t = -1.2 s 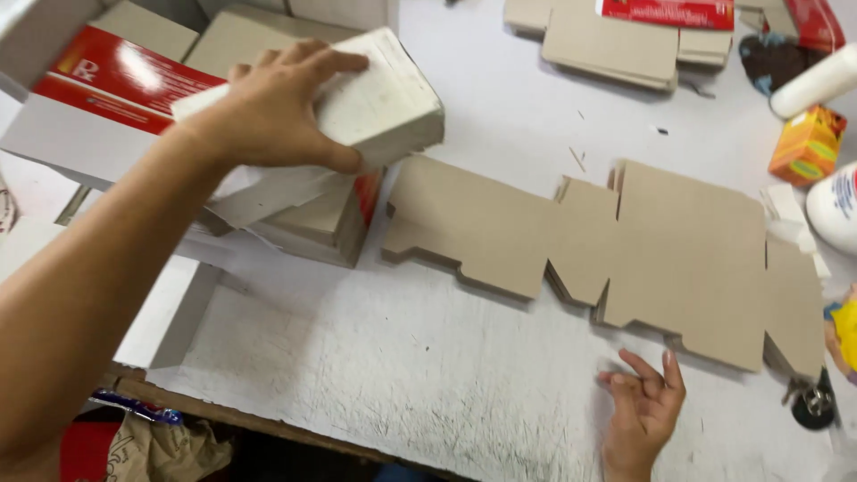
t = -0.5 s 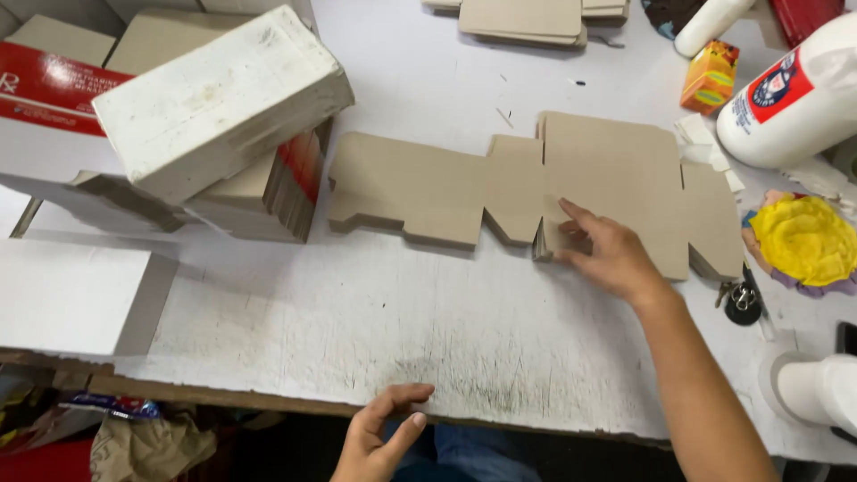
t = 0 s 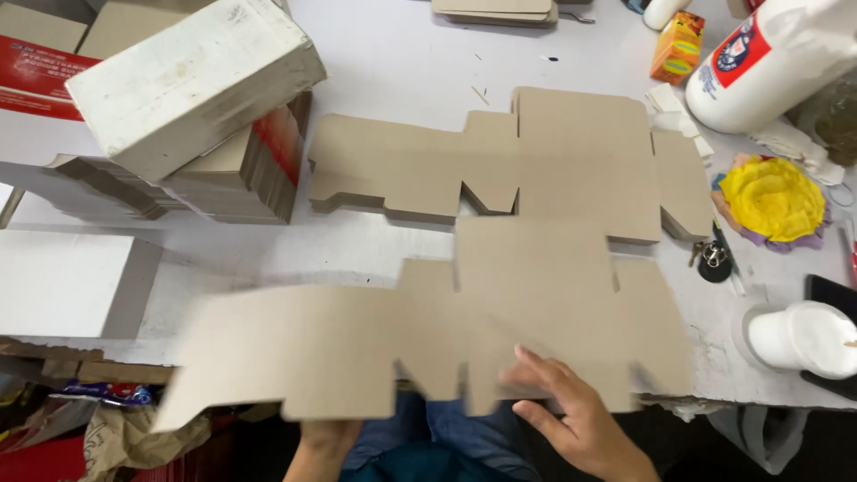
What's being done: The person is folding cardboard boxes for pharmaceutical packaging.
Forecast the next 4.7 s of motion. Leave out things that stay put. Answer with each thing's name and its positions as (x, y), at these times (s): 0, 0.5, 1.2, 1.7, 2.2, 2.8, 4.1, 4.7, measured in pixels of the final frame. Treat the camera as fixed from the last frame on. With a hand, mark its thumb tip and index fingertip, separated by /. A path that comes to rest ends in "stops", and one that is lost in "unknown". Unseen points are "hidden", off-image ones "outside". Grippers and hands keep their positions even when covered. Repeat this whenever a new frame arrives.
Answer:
red-printed cardboard box blank: (455, 332) (504, 352) (511, 345) (506, 340) (501, 344) (501, 353) stops
left hand: (325, 356)/(353, 339) (420, 394)/(403, 340) (429, 401)/(412, 340) (430, 408)/(420, 354) (452, 450)/(432, 367) (449, 451)/(432, 369) (449, 449)/(439, 386) (449, 446)/(440, 388)
right hand: (526, 393)/(534, 339) (573, 355)/(601, 308) (529, 376)/(564, 313) (572, 374)/(613, 314) (803, 374)/outside (799, 368)/(853, 360) (551, 358)/(539, 341) (564, 405)/(542, 387)

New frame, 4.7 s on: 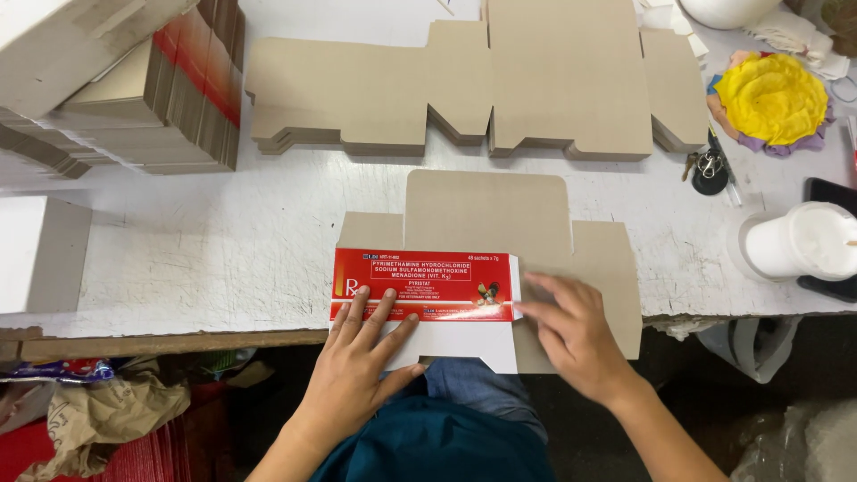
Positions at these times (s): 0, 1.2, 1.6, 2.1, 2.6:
red-printed cardboard box blank: (482, 278) (452, 276) stops
left hand: (425, 371)/(413, 317) (421, 382)/(409, 317) (430, 385)/(414, 314) (539, 360)/(521, 296) (541, 351)/(521, 293)
right hand: (542, 322)/(519, 307) (531, 295)/(547, 245) (530, 293)/(546, 243) (533, 281)/(562, 211) (508, 140)/(509, 61)

